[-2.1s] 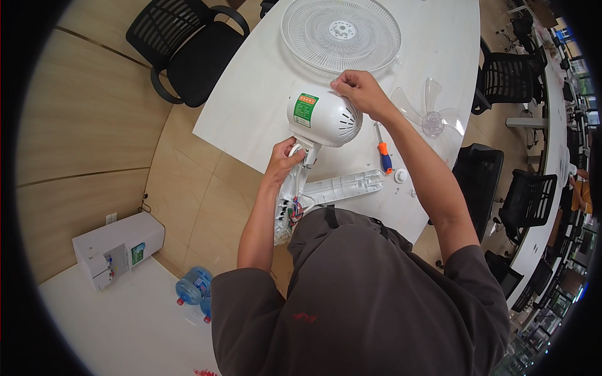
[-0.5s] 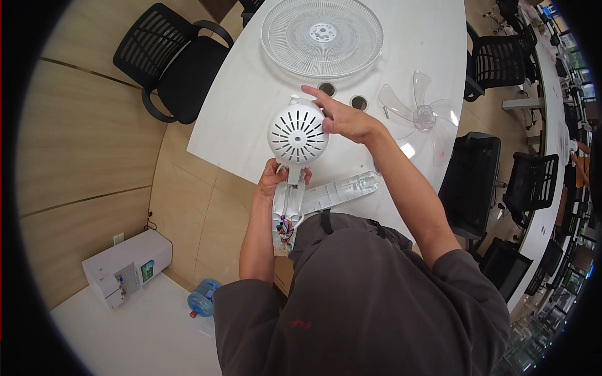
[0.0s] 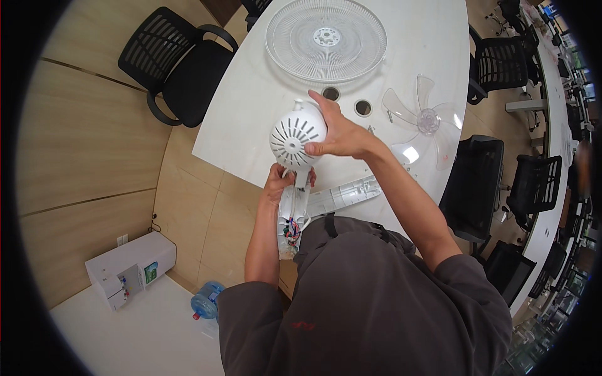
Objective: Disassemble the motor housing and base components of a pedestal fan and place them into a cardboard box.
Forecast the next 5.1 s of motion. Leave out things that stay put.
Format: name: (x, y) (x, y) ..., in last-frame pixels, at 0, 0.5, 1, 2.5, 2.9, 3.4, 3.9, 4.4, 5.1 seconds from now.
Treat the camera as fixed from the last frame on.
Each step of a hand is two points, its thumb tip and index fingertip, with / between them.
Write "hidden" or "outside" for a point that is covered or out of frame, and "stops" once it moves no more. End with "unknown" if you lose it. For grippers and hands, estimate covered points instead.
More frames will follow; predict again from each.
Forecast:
white fan motor head with control column: (297, 143) (307, 157) (294, 142) (319, 123) (329, 125) (333, 132) (333, 137) (324, 133) (324, 116)
left hand: (296, 179)/(304, 157) (296, 193)/(302, 172) (300, 168)/(303, 150) (313, 155)/(314, 145) (313, 159)/(310, 145) (315, 162)/(299, 141) (304, 166)/(301, 136) (292, 156)/(299, 126) (297, 134)/(305, 113)
right hand: (302, 156)/(313, 94) (315, 183)/(319, 108) (293, 173)/(321, 103) (327, 125)/(358, 97) (341, 132)/(365, 101) (359, 136)/(356, 115) (356, 123)/(346, 118) (334, 99)/(332, 109) (338, 100)/(345, 109)

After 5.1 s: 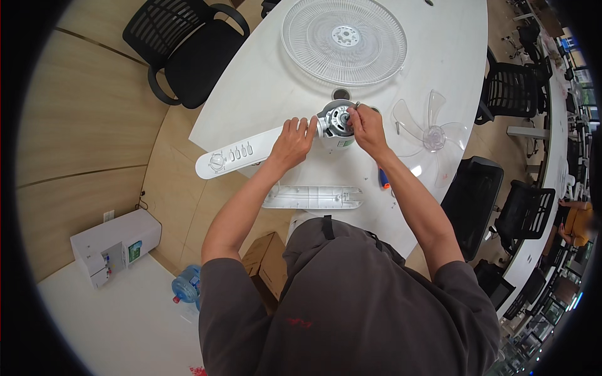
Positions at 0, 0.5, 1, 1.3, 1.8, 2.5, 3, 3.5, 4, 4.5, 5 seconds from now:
white fan motor head with control column: (333, 123) (334, 129) (335, 132) (337, 134) (340, 134) (344, 130) (342, 130) (347, 133) (346, 133) (347, 138) (349, 137)
left hand: (301, 138)/(313, 117) (314, 148)/(310, 123) (342, 157)/(325, 146) (344, 148)/(331, 141) (346, 151)/(332, 135) (343, 143)/(338, 146) (337, 141)/(331, 135) (339, 134)/(335, 135) (325, 133)/(331, 135) (332, 143)/(332, 135) (335, 143)/(335, 136)
right hand: (350, 109)/(355, 119) (346, 122)/(349, 123) (346, 121)/(350, 124) (348, 124)/(350, 125) (351, 124)/(351, 125) (353, 117)/(358, 121) (353, 115)/(355, 120) (349, 112)/(355, 120) (350, 108)/(354, 116) (356, 129)/(356, 129) (358, 130)/(359, 130)

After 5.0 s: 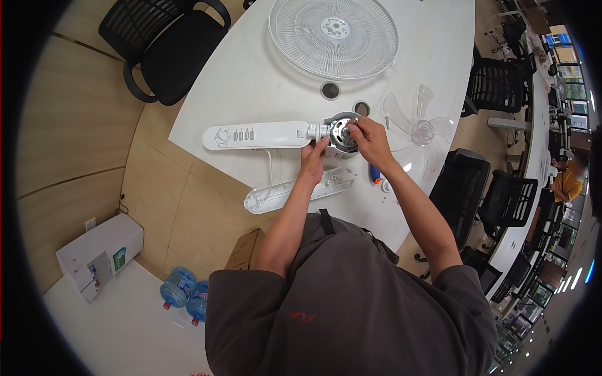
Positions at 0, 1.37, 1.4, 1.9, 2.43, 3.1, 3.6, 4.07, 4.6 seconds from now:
white fan motor head with control column: (339, 133) (326, 118) (326, 118) (328, 113) (329, 117) (323, 113) stops
long white plastic column cover: (287, 194) (287, 194) (287, 194) (297, 195) (297, 191) (298, 185) (301, 178) (302, 179) (308, 178)
left hand: (325, 139)/(324, 132) (285, 152)/(273, 144) (280, 158)/(265, 149) (259, 190)/(248, 188) (257, 188)/(254, 188) (259, 183)/(261, 187) (268, 194)/(271, 195) (289, 201)/(291, 202) (289, 200)/(288, 197)
right hand: (352, 126)/(351, 126) (336, 96)/(337, 99) (336, 94)/(336, 97) (318, 70)/(321, 78) (316, 75)/(326, 76) (331, 196)/(330, 178) (339, 177)/(344, 171) (341, 179)/(347, 170) (381, 180)/(389, 168)

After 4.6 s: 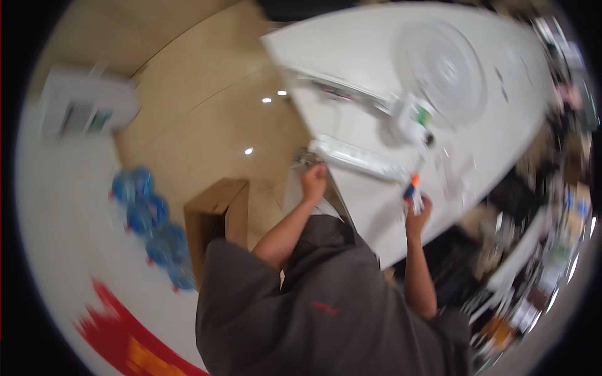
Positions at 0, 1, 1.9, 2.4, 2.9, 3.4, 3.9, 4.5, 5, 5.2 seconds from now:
white fan base with metal pole: hidden (294, 244) (294, 244) (294, 244) (294, 244) (296, 241) (297, 242) (317, 241) (323, 228) (321, 227)
left hand: (324, 168)/(324, 165) (311, 291)/(318, 297) (287, 184)/(286, 178) (372, 168)/(371, 163) (391, 195)/(381, 184) (323, 202)/(314, 196) (298, 209)/(291, 206) (275, 198)/(269, 197) (275, 273)/(271, 272) (278, 298)/(275, 297)
right hand: (411, 200)/(422, 195) (417, 233)/(421, 228) (411, 231)/(413, 229) (363, 266)/(360, 266) (283, 268)/(280, 265) (306, 287)/(302, 288) (309, 287)/(307, 288) (325, 285)/(327, 285) (334, 279)/(336, 277) (333, 277)/(334, 275)

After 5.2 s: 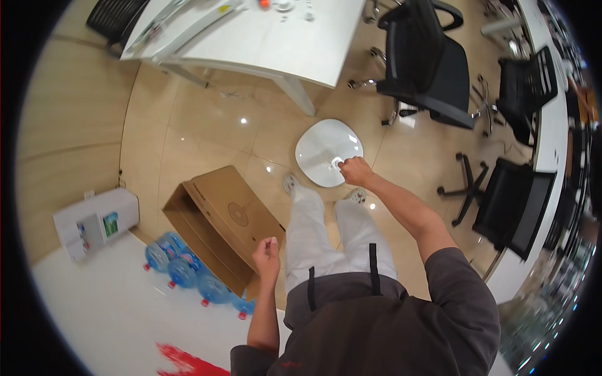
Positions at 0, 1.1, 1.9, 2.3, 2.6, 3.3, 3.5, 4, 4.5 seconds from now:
white fan base with metal pole: (329, 154) (267, 180) (278, 174) (281, 175) (285, 177) (282, 172) stops
left hand: (274, 241)/(275, 242) (293, 240)/(294, 240) (270, 160)/(257, 161) (271, 162)/(261, 162) (279, 165)/(267, 166) (274, 166)/(271, 163) (280, 166)/(268, 164) stops
right hand: (343, 173)/(343, 169) (268, 173)/(265, 175) (237, 172)/(234, 169) (242, 172)/(239, 168) (256, 178)/(253, 173) (276, 174)/(280, 179) (276, 176)/(281, 177) (277, 171)/(276, 178) (274, 175)/(281, 174)

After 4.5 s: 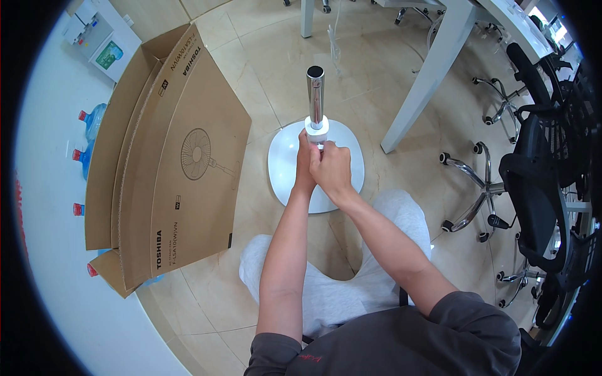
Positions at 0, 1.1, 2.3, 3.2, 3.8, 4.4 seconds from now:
white fan base with metal pole: (316, 160) (330, 155) (328, 161) (330, 160) (332, 158) (335, 157)
left hand: (329, 147)/(311, 129) (321, 106)/(320, 105) (323, 107)/(320, 107) (320, 108)/(319, 109) (318, 71)/(318, 72) (312, 64)/(316, 64)
right hand: (312, 144)/(320, 154) (308, 150)/(302, 155) (322, 141)/(315, 149) (313, 144)/(318, 149) (316, 140)/(318, 146) (316, 141)/(313, 145)

